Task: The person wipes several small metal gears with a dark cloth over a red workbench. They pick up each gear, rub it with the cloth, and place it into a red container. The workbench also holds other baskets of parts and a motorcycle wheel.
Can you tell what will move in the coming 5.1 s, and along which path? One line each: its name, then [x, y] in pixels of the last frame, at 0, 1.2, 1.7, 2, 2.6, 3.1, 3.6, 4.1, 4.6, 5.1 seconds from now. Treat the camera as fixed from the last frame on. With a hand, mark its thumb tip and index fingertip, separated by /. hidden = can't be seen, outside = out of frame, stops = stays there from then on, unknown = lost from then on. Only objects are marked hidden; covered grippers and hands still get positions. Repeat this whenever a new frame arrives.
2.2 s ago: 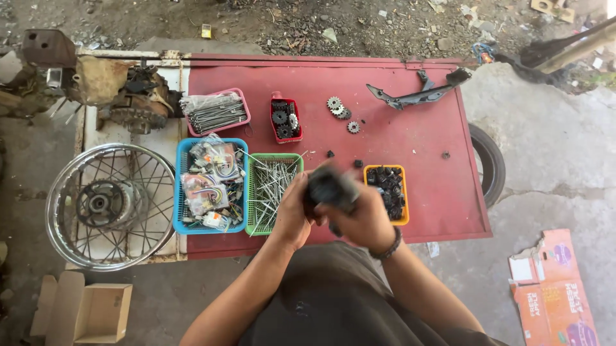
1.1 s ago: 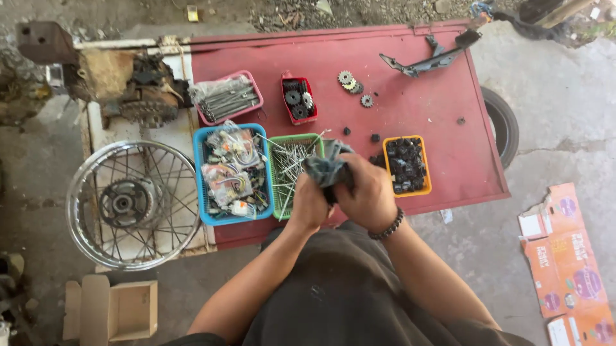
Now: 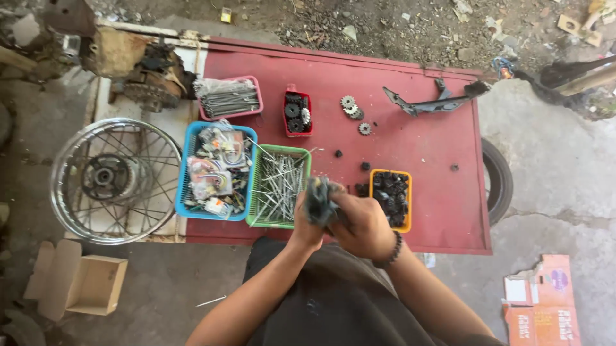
dark blue-grey cloth: [321, 201] [308, 193] [328, 201] [321, 211] [306, 207] [293, 181] [299, 194] [314, 182] [331, 177] [317, 180]
black gear: hidden hidden hidden [318, 190] [278, 171] [286, 157] [288, 118] stops
rusty brown gear: hidden hidden hidden hidden hidden [240, 169] [258, 179] hidden hidden hidden
left hand: [326, 196]/[326, 189] [285, 177]/[302, 201] [317, 183]/[333, 212] [299, 181]/[325, 189] [280, 178]/[285, 166] [248, 162]/[251, 164] [254, 165]/[264, 162] [293, 151]/[312, 157] [309, 160]/[329, 177] [293, 167]/[321, 201]
right hand: [331, 223]/[322, 203] [311, 215]/[316, 197] [335, 220]/[336, 207] [332, 236]/[334, 224] [299, 182]/[298, 168] [296, 165]/[297, 166] [306, 169]/[298, 177] [310, 187]/[323, 169] [329, 191]/[338, 172] [327, 194]/[322, 173]

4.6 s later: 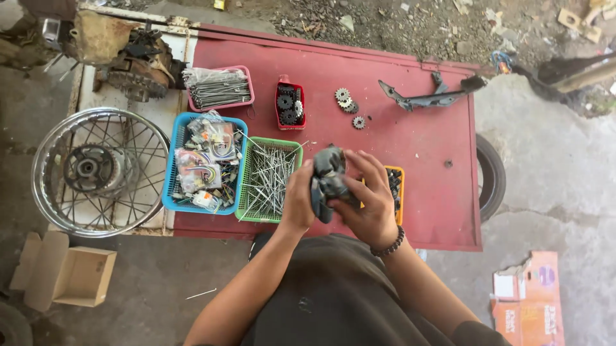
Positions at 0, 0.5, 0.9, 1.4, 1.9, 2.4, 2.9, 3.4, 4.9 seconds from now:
dark blue-grey cloth: [329, 181] [314, 183] [303, 189] [292, 197] [297, 198] [336, 200] [336, 200] [287, 191] [314, 175]
rusty brown gear: hidden hidden hidden hidden hidden [324, 184] hidden hidden [295, 147]
left hand: [306, 162]/[328, 180] [289, 170]/[318, 206] [313, 195]/[319, 198] [276, 178]/[288, 211] [281, 176]/[298, 204] [318, 171]/[347, 174] [318, 174]/[347, 180] [270, 171]/[285, 216] [282, 161]/[281, 159]
right hand: [327, 196]/[336, 175] [325, 197]/[320, 175] [299, 194]/[301, 178] [293, 203]/[291, 188] [296, 207]/[297, 189] [335, 219]/[332, 198] [334, 218]/[329, 203] [279, 194]/[279, 178] [297, 152]/[294, 141]

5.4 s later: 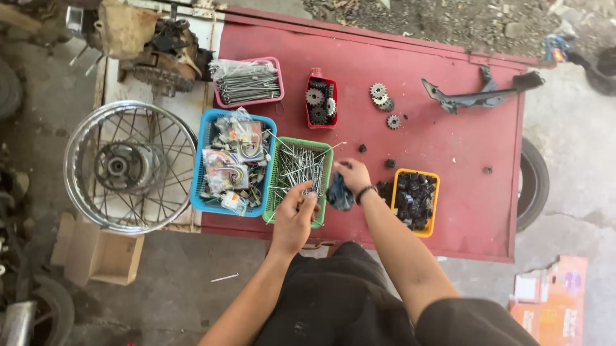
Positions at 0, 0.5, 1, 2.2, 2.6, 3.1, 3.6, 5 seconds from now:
dark blue-grey cloth: [339, 193] [338, 214] [327, 225] [316, 243] [277, 228] [302, 225] [373, 217] [304, 220]
left hand: [312, 195]/[313, 186] [297, 165]/[324, 191] [293, 168]/[338, 187] [270, 194]/[326, 190] [257, 179]/[304, 179] [283, 178]/[330, 178] [362, 190]/[402, 189] [285, 169]/[335, 180]
right hand: [331, 165]/[337, 164] [343, 223]/[361, 195] [324, 222]/[342, 206] [310, 243]/[309, 227] [269, 234]/[278, 209] [293, 233]/[299, 216] [365, 221]/[366, 204] [294, 222]/[299, 210]

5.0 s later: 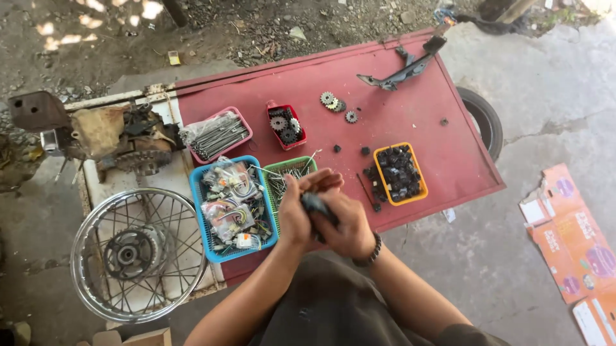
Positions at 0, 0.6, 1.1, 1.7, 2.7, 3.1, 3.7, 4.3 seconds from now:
dark blue-grey cloth: [318, 208] [372, 185] [362, 187] [296, 208] [317, 174] [319, 177] [318, 160] [332, 177]
silver gear: [327, 98] [327, 98] [327, 98] [327, 98] [327, 98] [327, 98] [304, 112] [300, 124]
pale gold gear: [332, 104] [332, 104] [332, 104] [332, 104] [332, 104] [332, 104] [319, 119] [306, 135]
dark grey gear: [339, 107] [339, 107] [339, 107] [339, 107] [339, 107] hidden hidden [320, 144]
left hand: [282, 176]/[327, 169] [349, 157]/[343, 138] [352, 159]/[359, 150] [267, 170]/[276, 162] [301, 160]/[298, 160] [306, 151]/[302, 144] [308, 141]/[299, 148] [312, 163]/[308, 160]
right hand: [310, 214]/[310, 201] [373, 182]/[368, 173] [358, 188]/[355, 176] [283, 186]/[283, 178] [317, 153]/[319, 156] [315, 160]/[333, 153] [314, 149]/[318, 145] [330, 164]/[335, 163]

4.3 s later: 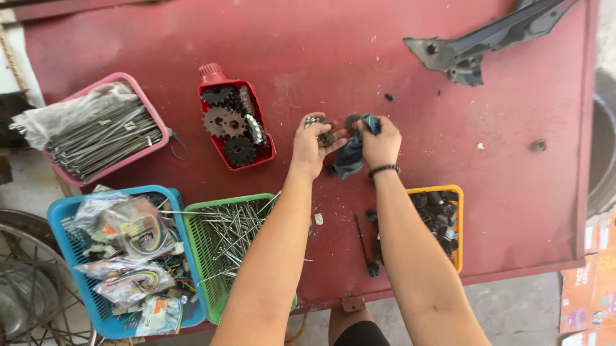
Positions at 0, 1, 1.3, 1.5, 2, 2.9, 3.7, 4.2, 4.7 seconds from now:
dark blue-grey cloth: [354, 149] outside outside outside outside outside outside outside outside
silver gear: [315, 123] outside hidden hidden hidden hidden outside outside outside
pale gold gear: [325, 139] [300, 310] outside outside hidden hidden outside outside hidden
dark grey gear: [353, 123] hidden hidden hidden hidden hidden hidden hidden outside
left hand: [326, 125]/[321, 114] outside outside outside outside outside outside outside outside
right hand: [358, 124]/[368, 121] outside outside outside outside outside outside outside outside

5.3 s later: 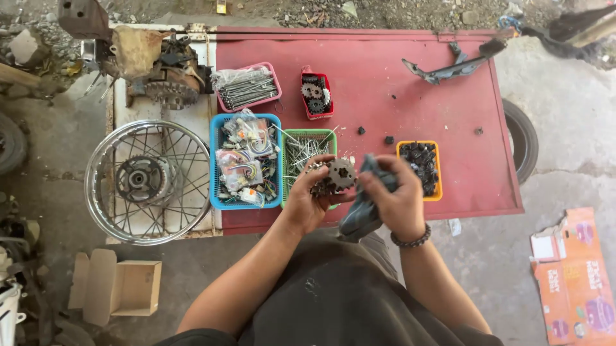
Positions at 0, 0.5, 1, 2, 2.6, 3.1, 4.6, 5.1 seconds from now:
dark blue-grey cloth: [368, 200] [361, 192] [410, 174] [359, 180] [339, 181] [390, 173] [324, 176] [307, 168]
silver gear: [316, 171] hidden hidden hidden hidden hidden [292, 155] [280, 158]
dark grey gear: [341, 173] [341, 194] [381, 183] [337, 173] hidden hidden [324, 153] [306, 142]
left hand: [323, 165]/[330, 156] [336, 167]/[351, 167] [372, 162]/[384, 168] [328, 153]/[341, 158] [340, 152]/[348, 165] [375, 150]/[384, 154] [303, 148]/[303, 152] [287, 148]/[286, 153]
right hand: [356, 179]/[365, 166] [357, 182]/[361, 169] [397, 168]/[403, 161] [352, 168]/[357, 165] [337, 186]/[345, 171] [389, 174]/[396, 182] [327, 151]/[326, 150] [311, 152]/[317, 156]

